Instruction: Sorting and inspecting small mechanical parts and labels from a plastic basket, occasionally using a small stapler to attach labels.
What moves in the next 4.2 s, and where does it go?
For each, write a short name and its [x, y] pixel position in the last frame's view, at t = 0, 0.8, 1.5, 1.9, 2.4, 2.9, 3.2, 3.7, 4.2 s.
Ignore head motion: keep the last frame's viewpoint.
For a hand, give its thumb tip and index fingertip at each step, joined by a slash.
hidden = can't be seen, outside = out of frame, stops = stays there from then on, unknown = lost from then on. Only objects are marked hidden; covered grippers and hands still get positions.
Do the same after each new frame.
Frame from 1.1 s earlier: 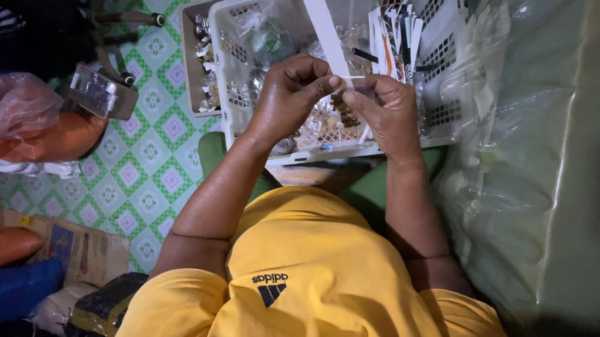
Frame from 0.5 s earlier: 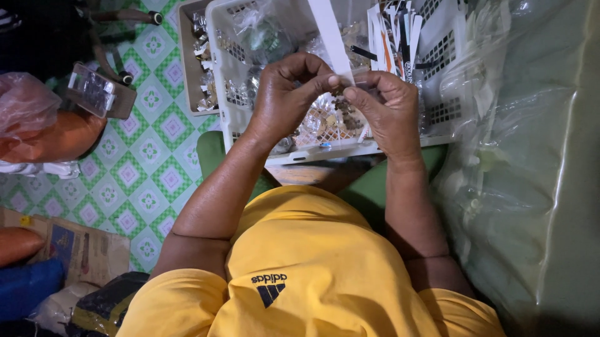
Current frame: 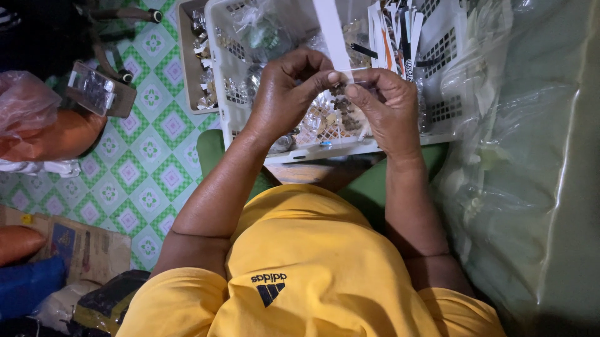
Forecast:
long white paper strip: [331, 28] [329, 41] [342, 47] [338, 32] [340, 35] [324, 28] [320, 23] [308, 22] [324, 20]
small clear packet of dark pieces: [345, 99] [341, 98] [351, 95] [351, 90] [349, 91] [344, 89] [340, 89] [341, 87] [341, 83]
small pink and metal stapler: hidden hidden hidden hidden [278, 77] [278, 58] [275, 50] [298, 64] [293, 65]
left hand: [336, 77]/[331, 77] [335, 76]/[329, 86] [286, 123]/[279, 121] [280, 128]/[279, 126] [266, 75]/[268, 69] [265, 60]/[284, 54] [283, 70]/[278, 49] [311, 85]/[302, 52] [311, 86]/[297, 65]
right hand: [348, 92]/[350, 80] [351, 91]/[351, 84] [359, 90]/[361, 81] [358, 85]/[359, 78] [359, 85]/[360, 76] [351, 89]/[353, 81] [350, 88]/[351, 81] [347, 87]/[348, 81] [352, 78]/[354, 78]

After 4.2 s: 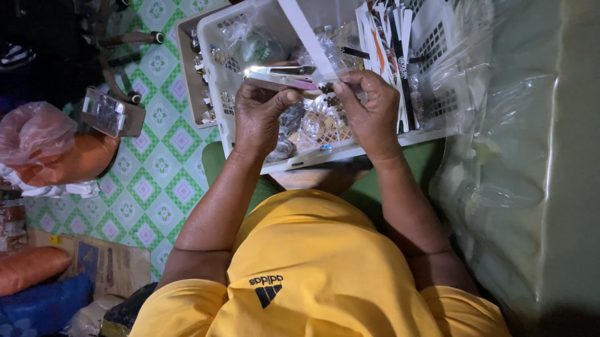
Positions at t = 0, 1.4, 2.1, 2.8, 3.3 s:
long white paper strip: [305, 33] [259, 31] [233, 29] [216, 31] [223, 32]
small clear packet of dark pieces: [328, 90] [325, 98] [327, 100] [330, 100] [334, 101]
small pink and metal stapler: [280, 78] [276, 68] [290, 82] [290, 80] [295, 85]
left hand: [299, 96]/[285, 77] [282, 87]/[279, 68] [298, 99]/[286, 91] [300, 95]/[289, 90] [300, 99]/[291, 91]
right hand: [338, 84]/[340, 84] [330, 96]/[333, 92] [332, 92]/[332, 92] [334, 97]/[332, 92] [318, 113]/[332, 91]

